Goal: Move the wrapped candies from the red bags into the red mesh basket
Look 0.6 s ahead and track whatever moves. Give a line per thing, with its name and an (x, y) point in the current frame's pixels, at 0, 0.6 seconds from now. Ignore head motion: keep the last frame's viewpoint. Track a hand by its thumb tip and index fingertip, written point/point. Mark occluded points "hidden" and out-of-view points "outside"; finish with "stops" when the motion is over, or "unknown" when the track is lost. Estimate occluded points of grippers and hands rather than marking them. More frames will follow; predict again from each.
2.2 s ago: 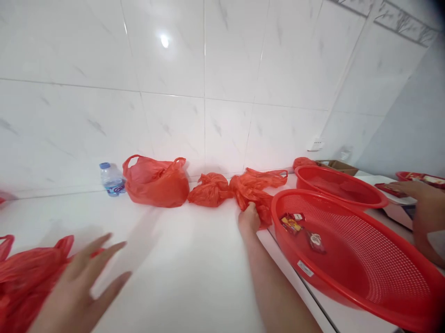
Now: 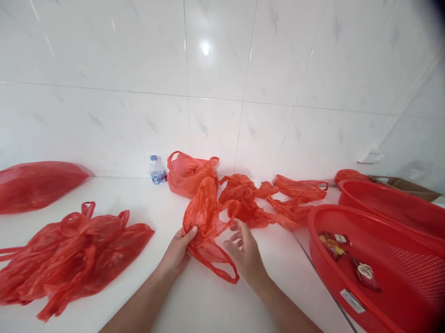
red plastic bag with loop handles: (205, 222) (225, 253)
left hand: (200, 227)/(204, 224) (227, 245)/(225, 237)
right hand: (227, 241)/(233, 221) (222, 254)/(223, 249)

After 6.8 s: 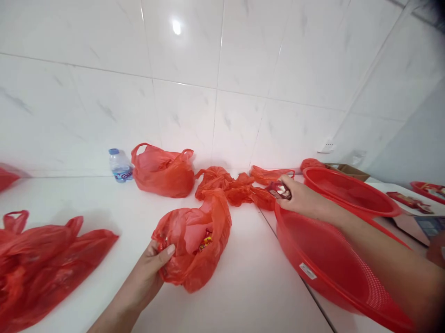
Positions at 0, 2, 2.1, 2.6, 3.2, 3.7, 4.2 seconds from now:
red plastic bag with loop handles: (193, 240) (198, 246) (198, 246) (199, 253) (200, 249) (202, 226) (205, 223)
yellow wrapped candy: (206, 242) (214, 248) (211, 248) (211, 251) hidden hidden hidden
red and white wrapped candy: (282, 191) (205, 255) (201, 259) hidden hidden hidden hidden
left hand: (180, 244)/(180, 237) (184, 256)/(184, 254) (182, 256)/(184, 251) (180, 260)/(184, 243) (175, 235)/(178, 220) (153, 186)/(150, 183) (193, 237)/(193, 212)
right hand: (279, 202)/(281, 195) (279, 211)/(270, 200) (250, 223)/(237, 212) (226, 211)/(222, 195) (227, 203)/(227, 198) (248, 184)/(251, 183) (240, 183)/(246, 195)

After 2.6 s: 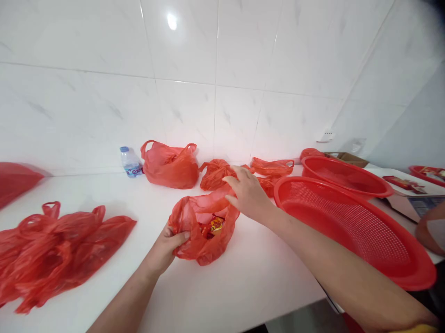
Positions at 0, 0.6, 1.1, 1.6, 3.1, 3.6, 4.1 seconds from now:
red plastic bag with loop handles: (207, 227) (208, 224) (208, 203) (211, 204) (196, 214) (202, 212) (201, 213)
left hand: (192, 231)/(193, 220) (186, 211)/(188, 201) (167, 170)/(164, 169) (201, 214)/(200, 196) (191, 211)/(187, 200) (198, 200)/(198, 201) (185, 194)/(195, 191)
right hand: (228, 194)/(224, 180) (229, 187)/(229, 183) (246, 169)/(249, 168) (239, 169)/(245, 180) (201, 215)/(198, 202) (200, 207)/(200, 202) (205, 191)/(202, 193)

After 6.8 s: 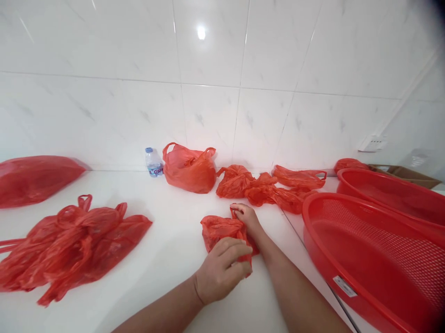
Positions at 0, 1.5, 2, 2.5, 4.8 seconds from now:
red plastic bag with loop handles: (224, 236) hidden (114, 216) stops
right hand: (235, 212)/(230, 206) (235, 218)/(231, 214) (246, 301)/(236, 275) outside unknown

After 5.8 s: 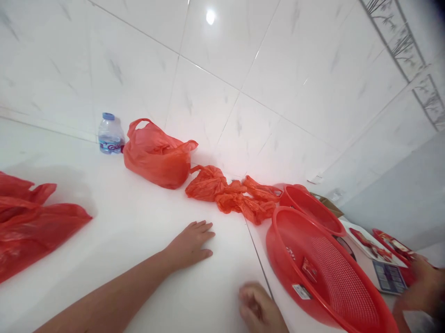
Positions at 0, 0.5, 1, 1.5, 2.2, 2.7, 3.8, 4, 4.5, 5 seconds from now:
thin red plastic bag: (256, 209) (256, 207) (257, 207) (192, 220) (219, 238) (211, 234) (210, 231) (215, 237) (213, 238) (200, 247)
left hand: (208, 254)/(215, 236) (204, 251)/(213, 236) (223, 239)/(231, 216) (191, 204)/(202, 215) (207, 245)/(219, 240) (211, 236)/(205, 228) (191, 209)/(192, 210) (195, 209)/(196, 209) (212, 236)/(221, 235) (183, 261)/(204, 235)
right hand: (245, 302)/(242, 303) (254, 214)/(257, 211) (251, 213)/(249, 216) (191, 254)/(192, 245) (224, 229)/(214, 242) (219, 232)/(213, 239) (241, 230)/(240, 220) (220, 234)/(213, 230) (216, 254)/(221, 237) (218, 244)/(221, 225)

